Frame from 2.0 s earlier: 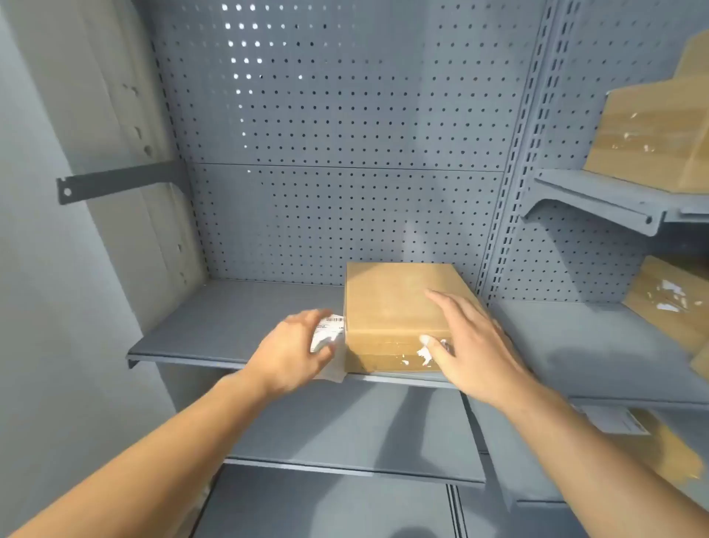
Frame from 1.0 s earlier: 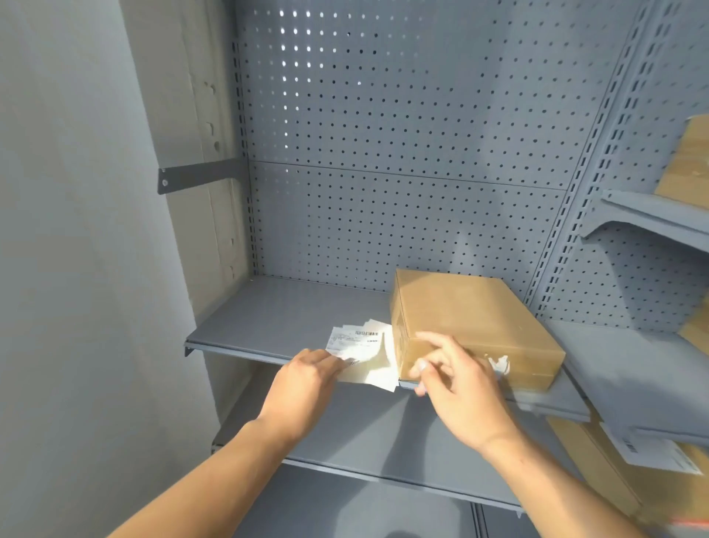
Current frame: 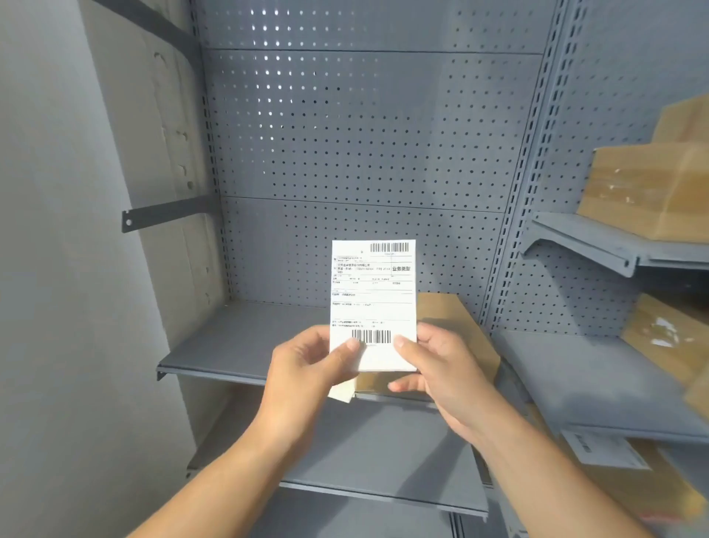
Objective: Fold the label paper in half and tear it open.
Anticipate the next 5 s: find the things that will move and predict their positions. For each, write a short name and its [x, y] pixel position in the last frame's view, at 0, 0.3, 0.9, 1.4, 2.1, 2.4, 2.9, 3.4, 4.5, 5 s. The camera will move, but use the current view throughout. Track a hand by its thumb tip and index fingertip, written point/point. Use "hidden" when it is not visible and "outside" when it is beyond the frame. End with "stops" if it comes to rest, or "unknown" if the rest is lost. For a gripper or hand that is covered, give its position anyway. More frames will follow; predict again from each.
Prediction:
white printed shipping label: [373, 304] [386, 278] [381, 277] [387, 309] [431, 344] [409, 355] [392, 350] [385, 351] [356, 299] [413, 313]
translucent white label backing paper: hidden hidden hidden hidden hidden [420, 364] [436, 350] [449, 351] [539, 334] [610, 336]
left hand: [358, 340]/[362, 333] [369, 322]/[373, 318] [363, 325]/[369, 320] [370, 344]/[360, 316] [409, 371]/[409, 371] [382, 355]/[388, 377] [351, 343]/[359, 357] [338, 348]/[343, 354] [302, 335]/[312, 333] [362, 338]/[371, 339]
right hand: [395, 338]/[376, 327] [442, 341]/[432, 342] [433, 353]/[429, 350] [427, 366]/[418, 369] [408, 375]/[408, 381] [433, 371]/[429, 374] [460, 360]/[463, 357] [489, 352]/[493, 358] [592, 364]/[596, 363] [607, 363]/[608, 361]

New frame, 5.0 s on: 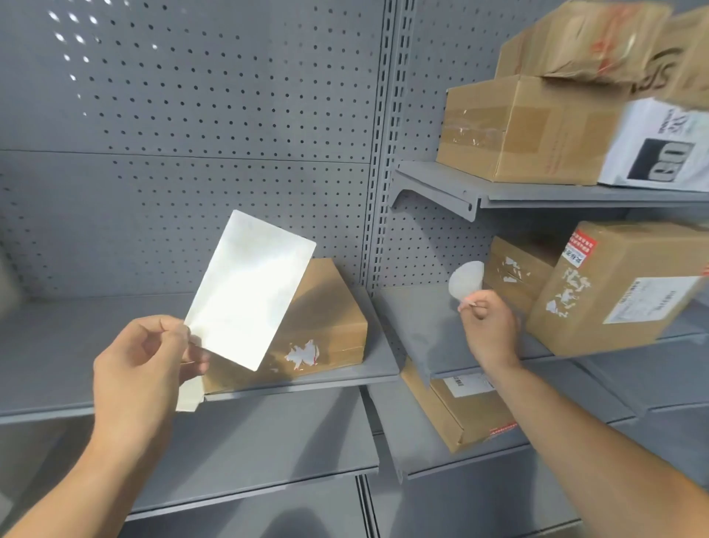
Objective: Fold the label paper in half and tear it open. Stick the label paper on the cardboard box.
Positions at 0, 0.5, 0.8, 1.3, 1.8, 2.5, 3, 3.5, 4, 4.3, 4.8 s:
white printed shipping label: [250, 288] [248, 296] [285, 297] [282, 296] [252, 310] [257, 260] [275, 288] [276, 289] [277, 288] [274, 286] [276, 300]
translucent white label backing paper: [466, 281] [441, 307] [434, 308] stops
left hand: [179, 332]/[192, 332] [170, 339]/[184, 340] [211, 334]/[221, 338] [254, 369]/[258, 367] [195, 345]/[198, 320] [231, 291]/[228, 265] [258, 316]/[255, 292] [258, 315]/[253, 290] [258, 316]/[257, 289] [259, 321]/[258, 299] [239, 313]/[241, 308]
right hand: [465, 307]/[465, 305] [457, 323]/[469, 302] [439, 321]/[441, 290] [269, 306]/[257, 334] [271, 317]/[251, 302] [289, 285]/[283, 255] [294, 306]/[296, 290] [295, 306]/[297, 290] [298, 308]/[297, 289] [298, 311]/[295, 292] [291, 311]/[318, 288]

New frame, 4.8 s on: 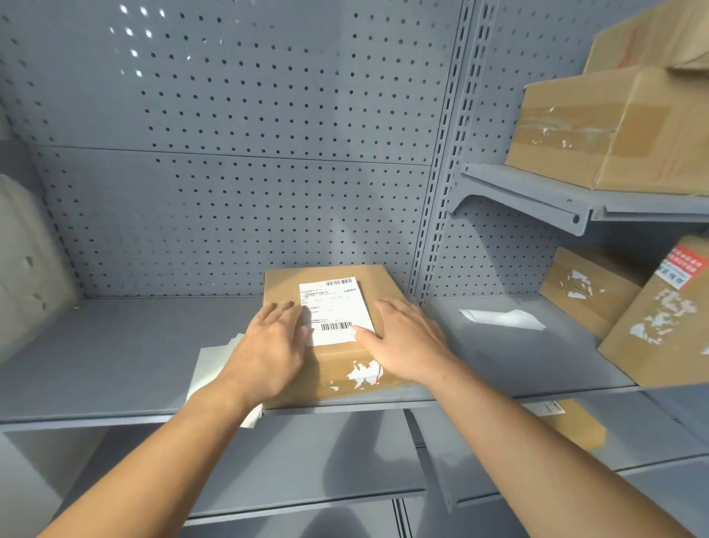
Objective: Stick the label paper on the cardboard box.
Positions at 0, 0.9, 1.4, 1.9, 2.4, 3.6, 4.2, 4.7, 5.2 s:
left hand: [300, 325]/[298, 318] [300, 329]/[304, 294] [308, 323]/[309, 293] [337, 310]/[302, 281] [333, 306]/[303, 292] [316, 293]/[299, 279] [321, 297]/[300, 282] [334, 285]/[296, 276] [314, 277]/[294, 278]
right hand: [355, 325]/[378, 299] [380, 319]/[382, 311] [375, 320]/[379, 314] [337, 314]/[376, 295] [344, 314]/[376, 298] [365, 295]/[379, 295] [373, 297]/[378, 293] [348, 288]/[384, 279] [353, 278]/[383, 278]

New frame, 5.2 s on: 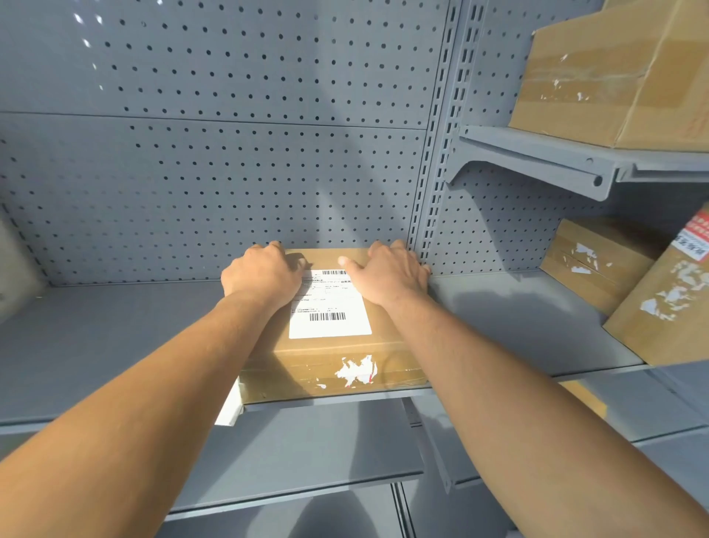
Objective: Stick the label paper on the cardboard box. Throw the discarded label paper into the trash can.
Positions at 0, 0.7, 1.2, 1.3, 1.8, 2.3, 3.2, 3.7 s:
translucent white label backing paper: [546, 336] [546, 336] [546, 336] [546, 336] [546, 336] [546, 336] outside outside
left hand: [299, 256]/[278, 258] [306, 260]/[275, 250] [282, 253]/[295, 226] [305, 253]/[314, 225] [545, 393]/[547, 347] outside/[567, 526] outside outside
right hand: [343, 257]/[375, 256] [344, 265]/[365, 259] [367, 257]/[386, 238] [385, 262]/[406, 237] [576, 383]/[595, 335] outside/[627, 519] outside/[536, 534] outside

